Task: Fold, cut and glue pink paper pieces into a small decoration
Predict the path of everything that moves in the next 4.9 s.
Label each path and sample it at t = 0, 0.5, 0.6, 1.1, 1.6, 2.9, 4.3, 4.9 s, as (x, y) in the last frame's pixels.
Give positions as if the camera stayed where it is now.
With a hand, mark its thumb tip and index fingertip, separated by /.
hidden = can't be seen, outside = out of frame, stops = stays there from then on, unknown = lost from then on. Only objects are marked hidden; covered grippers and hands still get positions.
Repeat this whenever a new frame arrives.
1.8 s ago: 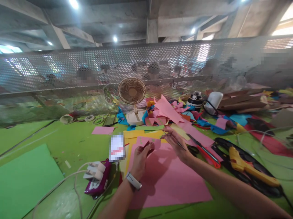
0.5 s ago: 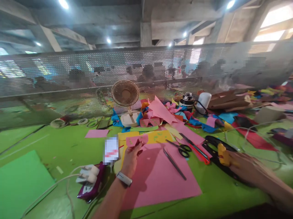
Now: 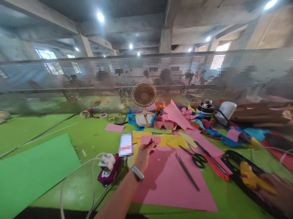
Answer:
yellow hot glue gun: (236, 165) (217, 152) (196, 149) (174, 149) (175, 149) (175, 149) (179, 151) (241, 172)
left hand: (155, 143)/(155, 143) (157, 144)/(157, 145) (157, 144)/(158, 146) (158, 145)/(160, 146) (159, 145)/(160, 146) (159, 146)/(161, 145) (160, 145)/(161, 146) (156, 141)/(154, 140)

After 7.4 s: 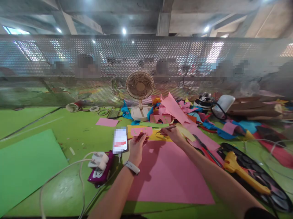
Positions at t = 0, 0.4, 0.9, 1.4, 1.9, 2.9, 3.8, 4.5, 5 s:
small pink paper card: (141, 131) (141, 131) (140, 131) (143, 132) (146, 133) (150, 133) stops
metal tweezers: (166, 129) (166, 129) (169, 127) (167, 131) (170, 131) (174, 131) stops
left hand: (146, 135)/(144, 133) (147, 135)/(144, 133) (146, 135)/(144, 134) (148, 136)/(146, 135) (150, 137)/(149, 136) (152, 139)/(151, 136) stops
right hand: (162, 129)/(161, 131) (163, 129)/(161, 131) (165, 127)/(163, 129) (164, 132)/(161, 131) (164, 134)/(161, 132) (168, 135)/(164, 133) stops

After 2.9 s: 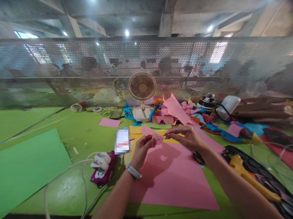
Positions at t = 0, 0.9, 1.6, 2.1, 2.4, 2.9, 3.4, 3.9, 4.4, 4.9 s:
small pink paper card: (152, 134) (151, 134) (151, 133) (151, 133) (151, 132) (152, 134) (154, 135) (152, 139) (153, 137) (161, 128)
metal tweezers: (177, 133) (175, 133) (177, 132) (176, 132) (176, 132) (179, 128) (175, 129) (172, 133) (174, 132) (181, 124)
left hand: (154, 140)/(153, 137) (154, 139)/(153, 137) (154, 139)/(153, 137) (154, 139)/(155, 136) (155, 139)/(157, 136) (156, 140)/(156, 138) (158, 142)/(158, 138) (159, 142)/(159, 139) (161, 145)/(160, 140) (157, 141)/(159, 140)
right hand: (170, 136)/(166, 134) (170, 136)/(166, 134) (170, 135)/(166, 133) (170, 136)/(165, 132) (169, 138)/(165, 133) (173, 128)/(167, 123) (164, 138)/(160, 130) (163, 140)/(159, 131) (164, 138)/(160, 130) (171, 130)/(167, 123)

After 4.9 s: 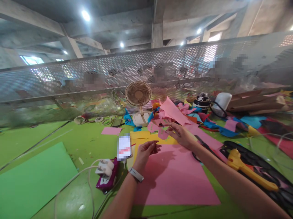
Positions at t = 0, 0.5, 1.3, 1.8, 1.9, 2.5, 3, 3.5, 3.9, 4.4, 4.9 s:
small pink paper card: (157, 130) (154, 138) (139, 133) (140, 134) (140, 133) (143, 135) (146, 136) (148, 135) stops
metal tweezers: (172, 125) (170, 131) (173, 132) (170, 156) stops
yellow hot glue gun: (243, 168) (243, 168) (243, 168) (243, 168) (243, 168) (242, 165) (214, 146) (168, 142) stops
left hand: (155, 144)/(158, 142) (155, 143)/(157, 144) (144, 138)/(144, 138) (146, 138)/(146, 138) (145, 138)/(145, 138) (148, 139)/(149, 139) (150, 140)/(152, 141) (152, 142)/(153, 142) stops
right hand: (167, 132)/(163, 125) (165, 134)/(161, 129) (167, 132)/(164, 133) (189, 154)/(179, 144) (208, 157)/(199, 146) (248, 174)/(247, 168) (213, 152)/(209, 151) (166, 149)/(165, 145) stops

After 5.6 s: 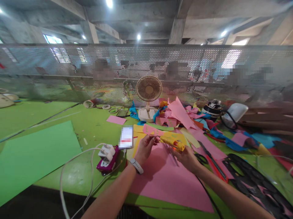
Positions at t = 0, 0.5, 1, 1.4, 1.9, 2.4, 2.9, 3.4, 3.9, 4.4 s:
small pink paper card: (153, 131) (153, 131) (153, 131) (150, 130) (145, 128) stops
metal tweezers: (172, 155) (172, 155) (172, 155) (172, 155) (172, 155) (172, 155) (177, 145) (171, 142) (165, 135) (162, 135)
yellow hot glue gun: (173, 141) (173, 141) (173, 141) (192, 151) (245, 180) (246, 184) stops
left hand: (156, 138)/(158, 139) (156, 138)/(159, 139) (156, 138)/(158, 139) (154, 136)/(155, 136) (149, 133)/(150, 133) stops
right hand: (170, 149)/(168, 144) (170, 149)/(168, 145) (170, 149)/(168, 145) (189, 153)/(190, 149) (252, 188)/(250, 178) (171, 159)/(177, 160) (182, 145)/(176, 143) (168, 140)/(169, 144) (161, 134)/(159, 136) (160, 133)/(159, 137)

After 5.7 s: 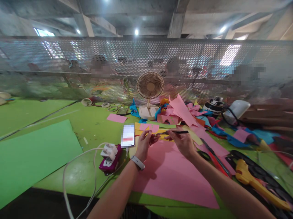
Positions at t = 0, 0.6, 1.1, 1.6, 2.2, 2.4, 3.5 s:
metal tweezers: (172, 133) (176, 133) (177, 133) stops
left hand: (153, 132)/(151, 132) (156, 133)/(156, 134) stops

